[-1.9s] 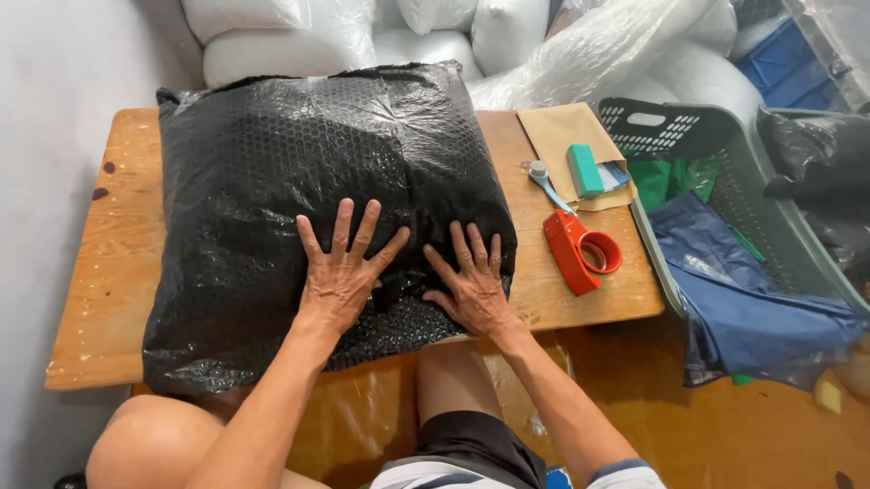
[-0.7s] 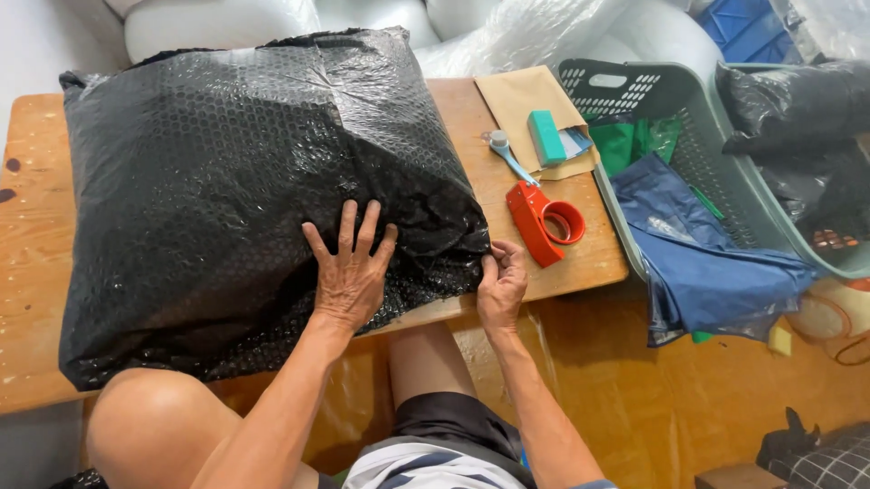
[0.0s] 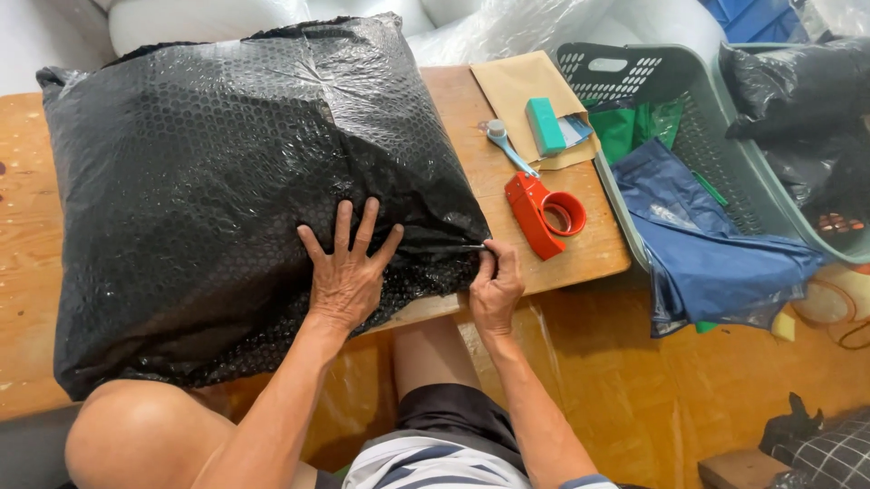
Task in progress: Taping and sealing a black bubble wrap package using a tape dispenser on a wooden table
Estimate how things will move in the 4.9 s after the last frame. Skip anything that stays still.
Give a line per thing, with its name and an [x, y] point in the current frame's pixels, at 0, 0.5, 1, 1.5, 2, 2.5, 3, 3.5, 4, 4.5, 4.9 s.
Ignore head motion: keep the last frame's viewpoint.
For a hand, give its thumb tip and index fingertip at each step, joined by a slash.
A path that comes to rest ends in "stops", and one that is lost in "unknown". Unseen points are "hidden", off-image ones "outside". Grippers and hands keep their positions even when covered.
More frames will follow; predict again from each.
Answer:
red tape dispenser: [542, 213] [542, 213] [542, 213] [542, 213] [542, 213] [526, 194] [522, 259] [484, 336] [483, 344] [475, 345] [470, 348]
black bubble wrap package: [265, 201] [259, 202] [250, 195] [240, 190] [227, 194] [235, 194] [241, 200] stops
left hand: [370, 258]/[396, 227] [374, 257]/[405, 229] [395, 257]/[417, 226] [394, 251]/[418, 224] [400, 252]/[420, 226] [418, 254]/[414, 222] [419, 233]/[431, 247] [418, 247]/[450, 271] [427, 256]/[444, 274] [452, 276]/[460, 282] [445, 290]/[437, 283]

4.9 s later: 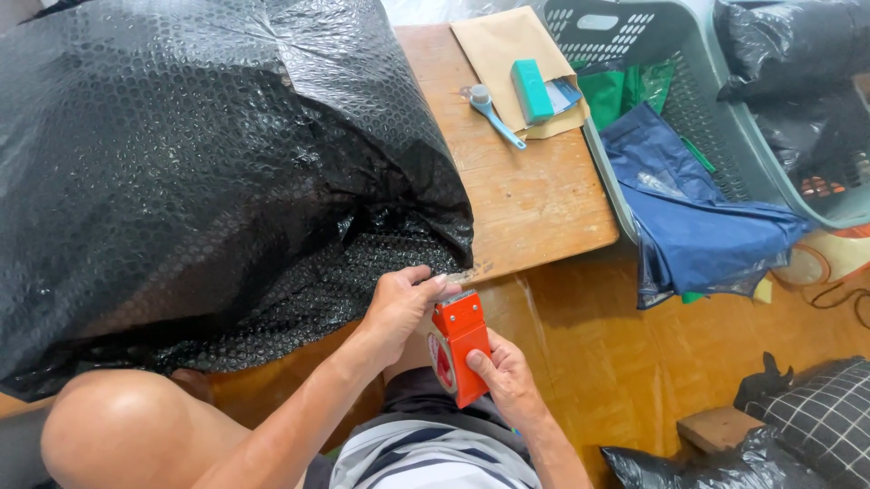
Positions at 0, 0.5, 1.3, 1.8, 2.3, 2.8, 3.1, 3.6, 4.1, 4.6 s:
red tape dispenser: [462, 348] [455, 353] [456, 363] [459, 360] [455, 360] [464, 352] [473, 361] [547, 209] [546, 200] [546, 200]
piece of clear tape: hidden hidden hidden hidden hidden hidden hidden [479, 270] [473, 267] [484, 310]
left hand: [437, 282]/[429, 271] [430, 281]/[418, 266] [426, 274]/[419, 264] [382, 240]/[418, 256] [366, 230]/[411, 246] [450, 324]/[440, 246] [449, 339]/[484, 286] [411, 252]/[449, 217] [383, 240]/[441, 217] [481, 335]/[469, 242]
right hand: [468, 357]/[456, 333] [457, 364]/[446, 345] [461, 366]/[450, 363] [463, 360]/[447, 359] [460, 362]/[444, 359] [467, 346]/[449, 347] [478, 351]/[454, 352] [525, 226]/[547, 228] [514, 228]/[522, 214] [498, 307]/[503, 305]

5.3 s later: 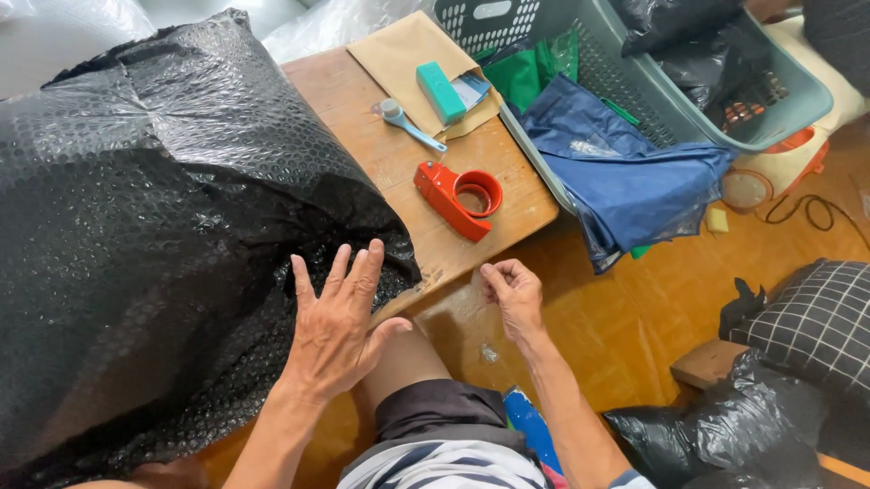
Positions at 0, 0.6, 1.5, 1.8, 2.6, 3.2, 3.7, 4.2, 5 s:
red tape dispenser: [457, 198] [457, 198] [432, 327] [424, 338] [413, 363] [419, 365] [424, 368] stops
left hand: [413, 325]/[373, 245] [400, 301]/[368, 242] [317, 272]/[372, 261] [371, 286]/[371, 270] [372, 295]/[360, 275] [371, 295]/[358, 276] [341, 284]/[359, 258] [369, 299]/[363, 260] [322, 311]/[363, 253]
right hand: [487, 271]/[490, 276] [483, 226]/[501, 219] [451, 328]/[433, 312] [439, 344]/[424, 331] [419, 388]/[417, 369] [424, 388]/[419, 371] [426, 383]/[419, 369] stops

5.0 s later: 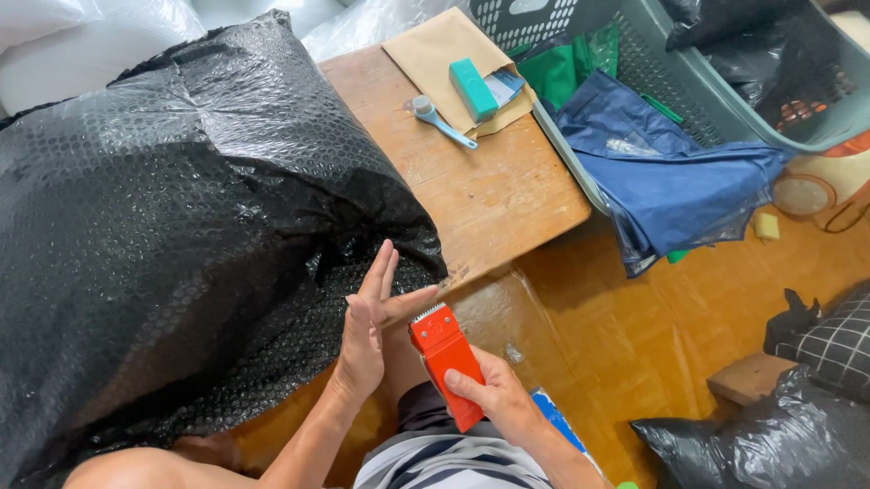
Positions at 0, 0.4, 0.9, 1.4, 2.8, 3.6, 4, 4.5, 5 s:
red tape dispenser: [447, 364] [447, 368] [447, 364] [454, 403] [481, 190] stops
piece of clear tape: hidden hidden hidden [494, 346] [441, 291] [529, 280] [536, 256] [533, 252] hidden
left hand: [347, 301]/[388, 248] [323, 281]/[378, 251] [374, 304]/[397, 250] [414, 391]/[459, 284] [416, 345]/[407, 260] [461, 357]/[431, 270] [449, 340]/[419, 262] [441, 334]/[411, 258] [411, 395]/[515, 349]
right hand: [450, 376]/[440, 368] [448, 388]/[440, 376] [449, 376]/[437, 365] [453, 389]/[441, 398] [451, 296]/[448, 285] [538, 281]/[551, 268] [545, 249]/[565, 235] [535, 242]/[564, 233] [552, 231]/[570, 227]

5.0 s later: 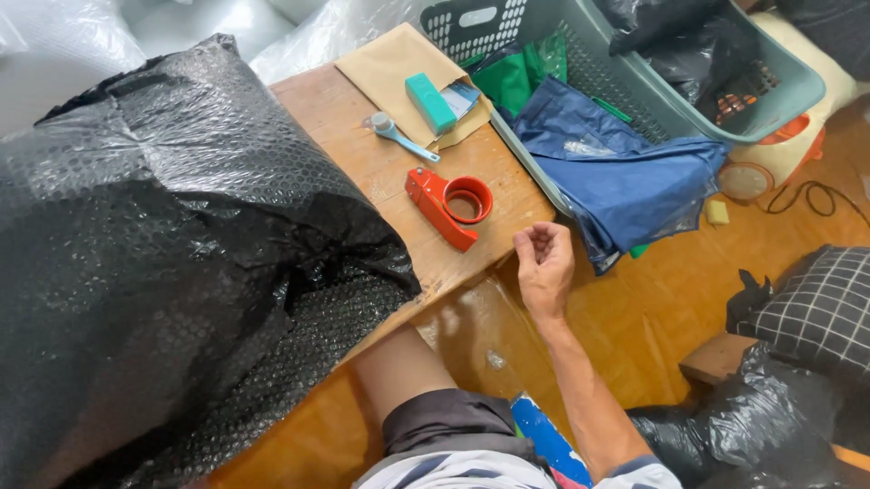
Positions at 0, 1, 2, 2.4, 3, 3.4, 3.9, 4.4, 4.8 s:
red tape dispenser: [446, 206] [443, 302] [410, 371] [403, 379] [415, 381] [419, 386] stops
left hand: [384, 434]/[487, 366] [302, 303]/[359, 297] [372, 324]/[357, 304] [360, 329]/[348, 316] [337, 321]/[355, 313] [306, 317]/[350, 307] [296, 321]/[350, 306] stops
right hand: [514, 236]/[531, 231] [450, 320]/[444, 296] [425, 392]/[414, 369] [415, 402]/[409, 382] [426, 397]/[414, 380] [425, 403]/[410, 382] [432, 411]/[421, 398] [429, 403]/[422, 400] [430, 399]/[421, 396]

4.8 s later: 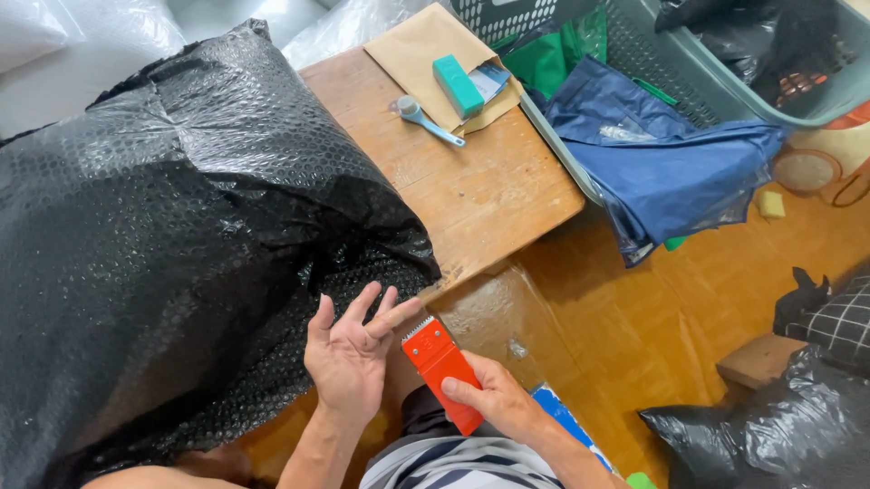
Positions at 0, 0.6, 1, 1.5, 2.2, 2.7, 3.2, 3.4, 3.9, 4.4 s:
red tape dispenser: [443, 374] [439, 377] [446, 387] [505, 326] [432, 173] [438, 184] stops
piece of clear tape: hidden hidden hidden [436, 313] [389, 291] [419, 304] [546, 260] [560, 247] [548, 239] hidden
left hand: [319, 303]/[377, 283] [347, 320]/[389, 275] [395, 385]/[404, 290] [341, 353]/[393, 277] [257, 309]/[354, 262] [320, 327]/[372, 272] [350, 335]/[333, 260] [358, 330]/[342, 268] [352, 321]/[354, 281] [252, 329]/[230, 328]
right hand: [448, 386]/[440, 382] [448, 381]/[432, 377] [454, 387]/[430, 374] [505, 342]/[505, 336] [419, 203]/[442, 163] [425, 306]/[431, 297] [554, 269]/[564, 269] [567, 248]/[577, 254] [555, 231]/[567, 239] [518, 265]/[524, 262]

